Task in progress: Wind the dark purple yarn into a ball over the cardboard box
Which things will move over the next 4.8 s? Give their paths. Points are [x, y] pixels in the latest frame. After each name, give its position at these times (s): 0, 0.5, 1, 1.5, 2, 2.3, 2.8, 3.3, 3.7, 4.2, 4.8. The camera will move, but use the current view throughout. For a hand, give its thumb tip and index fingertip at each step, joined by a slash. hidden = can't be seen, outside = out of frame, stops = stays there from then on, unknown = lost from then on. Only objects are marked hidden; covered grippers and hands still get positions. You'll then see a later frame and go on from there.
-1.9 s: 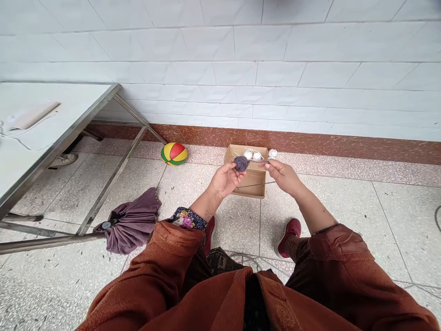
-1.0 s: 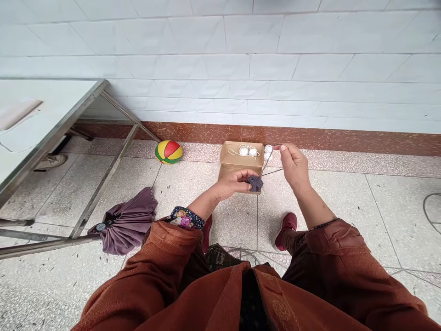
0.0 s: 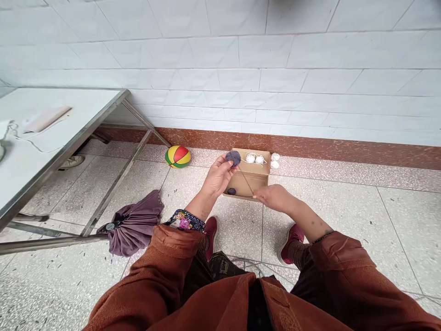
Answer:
dark purple yarn ball: [233, 159] [264, 187] [250, 172] [254, 170] [276, 181] [268, 166] [275, 184] [252, 176] [254, 173] [263, 186] [230, 190]
left hand: [235, 161]/[231, 157] [264, 196]/[262, 180] [255, 182]/[251, 170] [258, 176]/[254, 166] [275, 189]/[275, 175] [273, 170]/[268, 161] [275, 194]/[277, 167] [257, 186]/[254, 173] [255, 182]/[252, 165] [263, 194]/[262, 178] [245, 190]/[242, 187]
right hand: [254, 196]/[255, 200] [273, 165]/[267, 171] [255, 184]/[253, 189] [256, 181]/[254, 183] [276, 166]/[278, 172] [271, 179]/[272, 182] [272, 169]/[273, 174] [257, 179]/[258, 183] [256, 173]/[259, 178] [263, 170]/[265, 175] [258, 189]/[259, 193]

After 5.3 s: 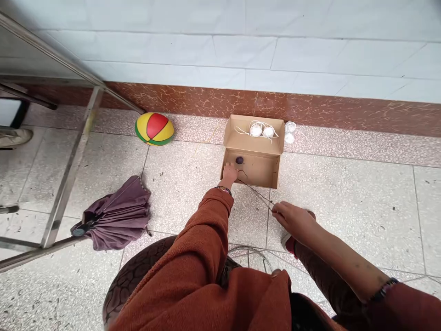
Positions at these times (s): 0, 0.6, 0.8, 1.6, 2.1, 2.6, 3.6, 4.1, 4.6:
dark purple yarn ball: [239, 160] [251, 160] [260, 153] [240, 310] outside outside outside outside outside
left hand: [239, 170]/[234, 162] [256, 163]/[252, 156] [264, 156]/[262, 152] [255, 256]/[255, 229] outside/[304, 298] outside/[265, 285] unknown
right hand: [275, 213]/[273, 216] [282, 215]/[280, 218] [288, 204]/[284, 203] outside/[279, 272] outside/[323, 318] outside/[272, 284] outside [269, 305]/[263, 273] outside

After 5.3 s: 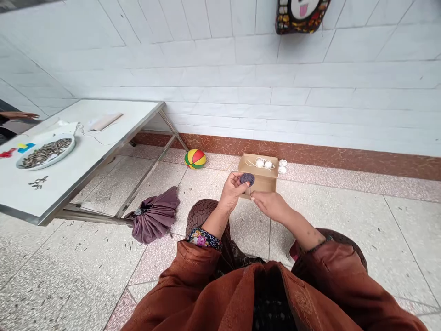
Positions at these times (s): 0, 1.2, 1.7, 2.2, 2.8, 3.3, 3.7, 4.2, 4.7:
dark purple yarn ball: [247, 179] [258, 167] [253, 164] [267, 180] [264, 176] [264, 177] [268, 182] [268, 182] [258, 172]
left hand: [252, 183]/[243, 176] [263, 174]/[255, 165] [258, 168]/[249, 161] [267, 187]/[264, 174] [265, 182]/[261, 170] [265, 182]/[262, 166] [267, 187]/[265, 168] [268, 188]/[267, 167] [263, 178]/[259, 168]
right hand: [253, 196]/[251, 200] [260, 177]/[259, 181] [255, 185]/[255, 190] [269, 163]/[270, 170] [266, 173]/[267, 178] [266, 172]/[269, 179] [268, 171]/[270, 177] [268, 171]/[269, 177] [263, 182]/[264, 187]

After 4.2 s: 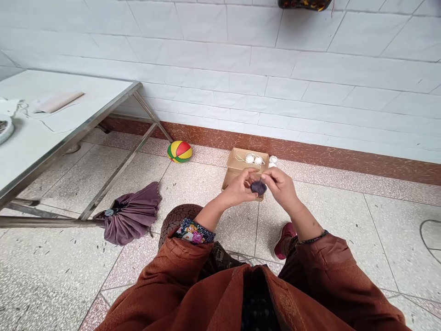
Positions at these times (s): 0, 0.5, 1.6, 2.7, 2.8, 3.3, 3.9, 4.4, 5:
dark purple yarn ball: [258, 188] [248, 175] [257, 179] [264, 191] [263, 187] [263, 190] [262, 187] [261, 186] [256, 180]
left hand: [258, 195]/[258, 171] [253, 183]/[250, 171] [260, 187]/[258, 171] [264, 199]/[262, 177] [264, 196]/[260, 173] [264, 199]/[260, 184] [263, 195]/[257, 182] [262, 194]/[257, 181] [258, 187]/[252, 176]
right hand: [260, 176]/[260, 182] [254, 190]/[255, 194] [260, 178]/[261, 186] [263, 177]/[263, 182] [262, 177]/[263, 183] [261, 177]/[262, 182] [260, 177]/[262, 183] [261, 176]/[263, 182] [258, 181]/[260, 188]

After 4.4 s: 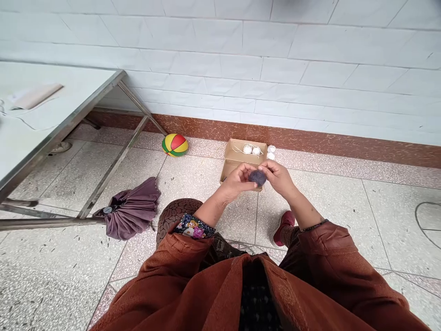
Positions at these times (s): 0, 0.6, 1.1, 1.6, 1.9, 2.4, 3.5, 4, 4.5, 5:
dark purple yarn ball: [258, 177] [252, 171] [254, 174] [258, 181] [247, 167] [247, 165] [261, 177] [261, 178] [256, 165] [261, 176]
left hand: [258, 186]/[253, 172] [254, 178]/[248, 167] [256, 181]/[250, 170] [260, 187]/[253, 176] [250, 170]/[243, 164] [246, 168]/[243, 162] [261, 184]/[261, 160] [264, 184]/[264, 168] [260, 169]/[260, 160] [266, 183]/[268, 167]
right hand: [257, 167]/[259, 173] [254, 173]/[257, 179] [257, 170]/[259, 176] [258, 169]/[260, 175] [250, 184]/[252, 189] [255, 173]/[257, 179] [263, 163]/[265, 170] [263, 167]/[264, 172] [259, 174]/[260, 178] [264, 167]/[267, 171]

